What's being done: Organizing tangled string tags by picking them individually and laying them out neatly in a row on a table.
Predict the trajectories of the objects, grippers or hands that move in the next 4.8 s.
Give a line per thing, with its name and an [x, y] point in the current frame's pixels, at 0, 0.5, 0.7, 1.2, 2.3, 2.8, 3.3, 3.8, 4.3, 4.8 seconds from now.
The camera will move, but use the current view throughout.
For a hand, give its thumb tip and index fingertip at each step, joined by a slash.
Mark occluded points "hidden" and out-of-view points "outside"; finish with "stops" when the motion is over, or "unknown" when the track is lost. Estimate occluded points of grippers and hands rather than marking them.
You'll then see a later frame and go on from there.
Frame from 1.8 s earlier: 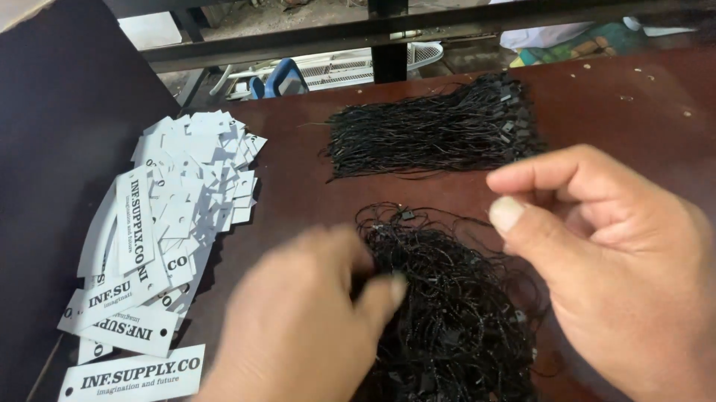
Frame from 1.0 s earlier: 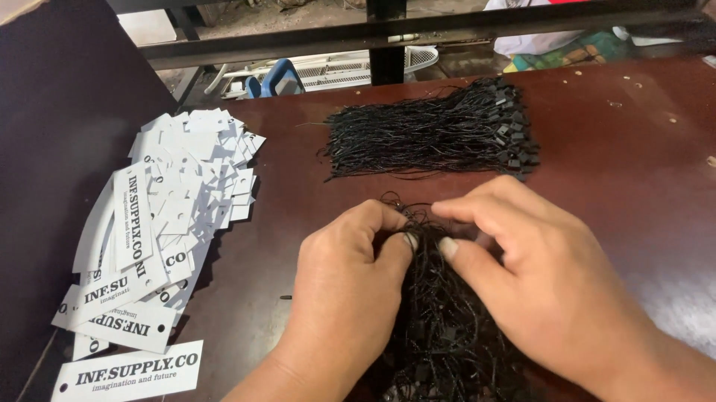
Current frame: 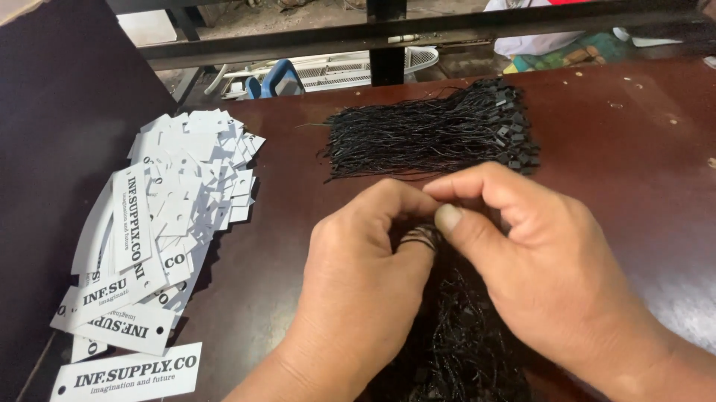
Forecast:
tangled pile of black string tags: [447, 324] [451, 317] [447, 306] [429, 306] stops
black string tag: hidden [436, 222] [473, 213] [455, 231] [483, 175] [470, 180] [439, 187] [443, 136] [434, 125] hidden
left hand: [420, 237]/[438, 222] [426, 235]/[417, 223] [360, 268]/[394, 254] [465, 252]/[472, 172] [424, 181]/[430, 216] [393, 183]/[392, 189] [322, 192]/[321, 216] [343, 135]/[331, 159] [335, 136]/[335, 148] [314, 136]/[321, 133]
right hand: [443, 215]/[424, 198] [453, 226]/[453, 232] [493, 201]/[478, 187] [467, 237]/[446, 216] [556, 158]/[543, 147] [542, 192]/[538, 199] [560, 175]/[557, 179] [552, 113]/[560, 114] [534, 109]/[532, 113] [561, 104]/[554, 90]

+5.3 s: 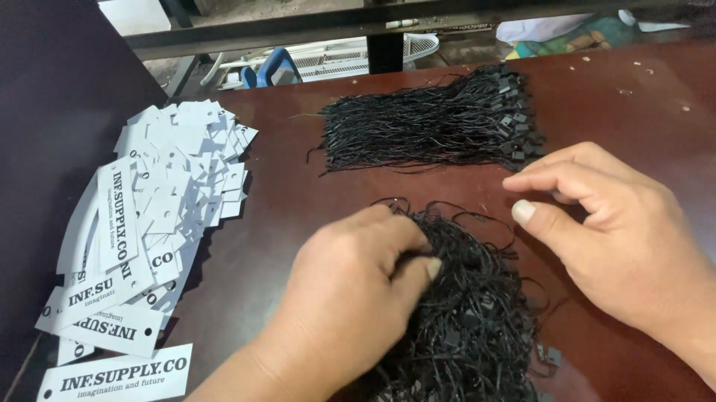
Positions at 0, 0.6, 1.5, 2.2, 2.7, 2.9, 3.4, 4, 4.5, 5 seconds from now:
tangled pile of black string tags: [453, 307] [440, 302] [479, 326] [472, 317] [444, 329] [444, 329] [444, 329] [440, 331] [461, 321] [434, 317]
black string tag: hidden hidden [477, 253] [488, 221] [496, 179] [505, 203] [519, 199] [512, 179] [559, 165] [526, 205]
left hand: [430, 264]/[423, 260] [376, 211]/[385, 203] [465, 256]/[469, 249] [449, 247]/[468, 226] [427, 206]/[432, 236] [464, 224]/[412, 274] [471, 257]/[394, 285] [443, 205]/[461, 213] [484, 193]/[506, 185] [396, 282]/[408, 298]
right hand: [524, 208]/[511, 193] [526, 202]/[513, 193] [488, 254]/[486, 233] [524, 209]/[531, 201] [578, 149]/[576, 147] [557, 177]/[549, 179] [586, 166]/[580, 168] [606, 155]/[598, 170] [599, 153]/[597, 166] [663, 147]/[655, 143]

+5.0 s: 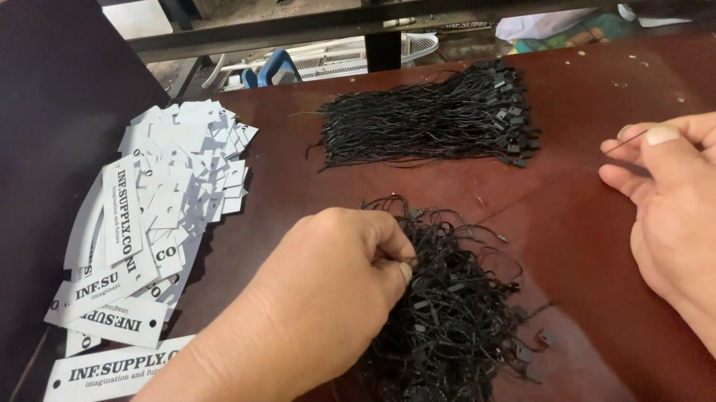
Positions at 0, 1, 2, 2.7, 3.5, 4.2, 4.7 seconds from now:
tangled pile of black string tags: [431, 307] [416, 295] [416, 295] [416, 295] [416, 295] [416, 295] [407, 297]
black string tag: [520, 197] [482, 191] [442, 136] [425, 113] [425, 119] hidden hidden
left hand: [393, 272]/[405, 287] [322, 167]/[325, 188] [330, 149]/[320, 173] [318, 130]/[319, 139] [319, 138]/[322, 144] [340, 146]/[354, 131] [486, 272]/[477, 279]
right hand: [657, 139]/[648, 135] [620, 139]/[619, 141] [561, 103]/[562, 109] [533, 95]/[527, 93] [533, 104]/[525, 101] [567, 103]/[566, 87] [565, 107]/[561, 99]

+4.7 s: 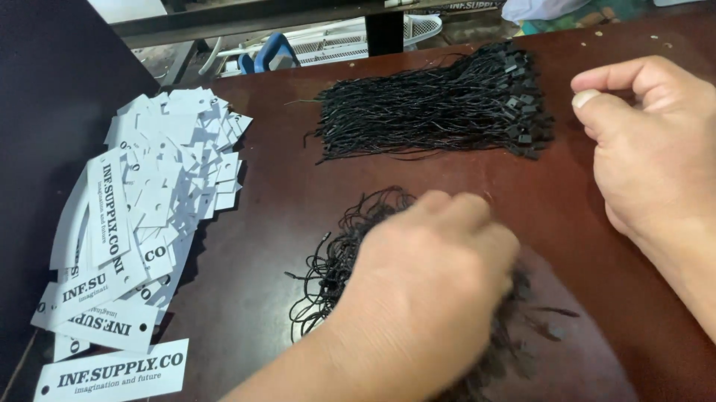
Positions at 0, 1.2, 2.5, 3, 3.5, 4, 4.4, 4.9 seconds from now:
tangled pile of black string tags: [408, 296] [431, 286] [405, 282] stops
black string tag: hidden [469, 236] [558, 169] [469, 132] [444, 93] [439, 76] [437, 87] hidden
left hand: [494, 271]/[484, 278] [426, 194]/[427, 191] [531, 203]/[541, 205] [362, 126]/[328, 167] [336, 106]/[331, 127] [334, 88]/[323, 112] [335, 98]/[331, 113] [311, 106]/[327, 110]
right hand: [582, 91]/[577, 82] [485, 242]/[496, 243] [577, 144]/[576, 142] [578, 118]/[588, 120] [557, 72]/[551, 80] [541, 55]/[540, 60] [541, 66]/[536, 69] [577, 59]/[570, 48]

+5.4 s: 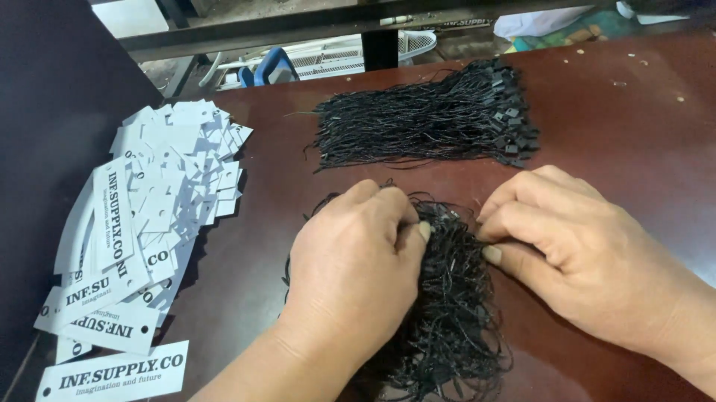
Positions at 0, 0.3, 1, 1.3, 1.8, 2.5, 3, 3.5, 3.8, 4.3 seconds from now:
tangled pile of black string tags: [431, 296] [433, 298] [431, 304] [430, 303] [439, 307] [408, 298] stops
black string tag: hidden hidden [433, 216] [433, 206] [462, 211] [530, 182] [500, 169] [485, 174] [471, 165] [448, 144]
left hand: [417, 225]/[403, 237] [396, 224]/[429, 199] [423, 210]/[418, 189] [428, 208]/[422, 198] [427, 230]/[440, 218] [539, 215]/[527, 241] [398, 180]/[393, 230] [454, 149]/[451, 203] [352, 88]/[374, 142] [321, 133]/[327, 175]
right hand: [488, 249]/[488, 251] [511, 234]/[492, 216] [432, 230]/[431, 208] [442, 215]/[447, 220] [477, 204]/[478, 188] [541, 135]/[565, 121] [614, 133]/[615, 136] [491, 204]/[481, 210] [524, 209]/[506, 217] [582, 147]/[575, 135]

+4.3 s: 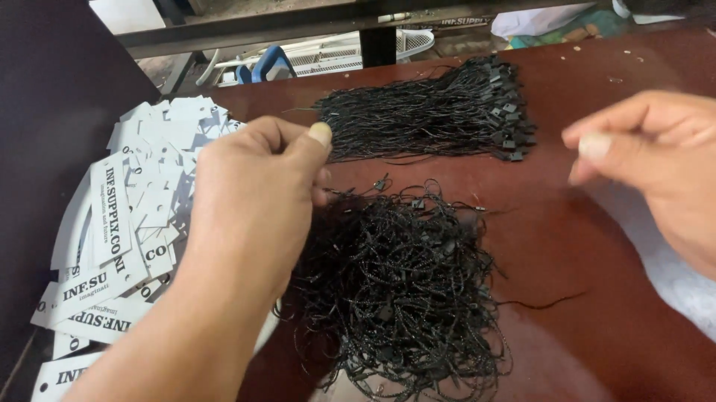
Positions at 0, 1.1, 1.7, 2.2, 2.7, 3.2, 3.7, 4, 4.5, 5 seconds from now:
black string tag: [447, 140] [422, 87] hidden hidden hidden hidden hidden hidden hidden hidden
black string tag: hidden hidden [545, 129] [571, 138] [570, 185] [526, 224] [528, 262] stops
left hand: [322, 128]/[328, 169] [325, 104]/[327, 112] [429, 202]/[432, 196] [417, 194]/[420, 189] [415, 198]/[419, 194] [414, 190]/[421, 190] [418, 195]/[426, 197] [419, 196]/[427, 200] [418, 198]/[426, 200] [413, 190]/[419, 187]
right hand: [581, 143]/[574, 132] [518, 68]/[514, 63] [568, 128]/[562, 110] [630, 153]/[617, 170] [585, 228]/[579, 228] [555, 307]/[543, 299] [566, 269]/[532, 242] [536, 207]/[509, 186] [541, 206]/[539, 221] [542, 218]/[545, 233]

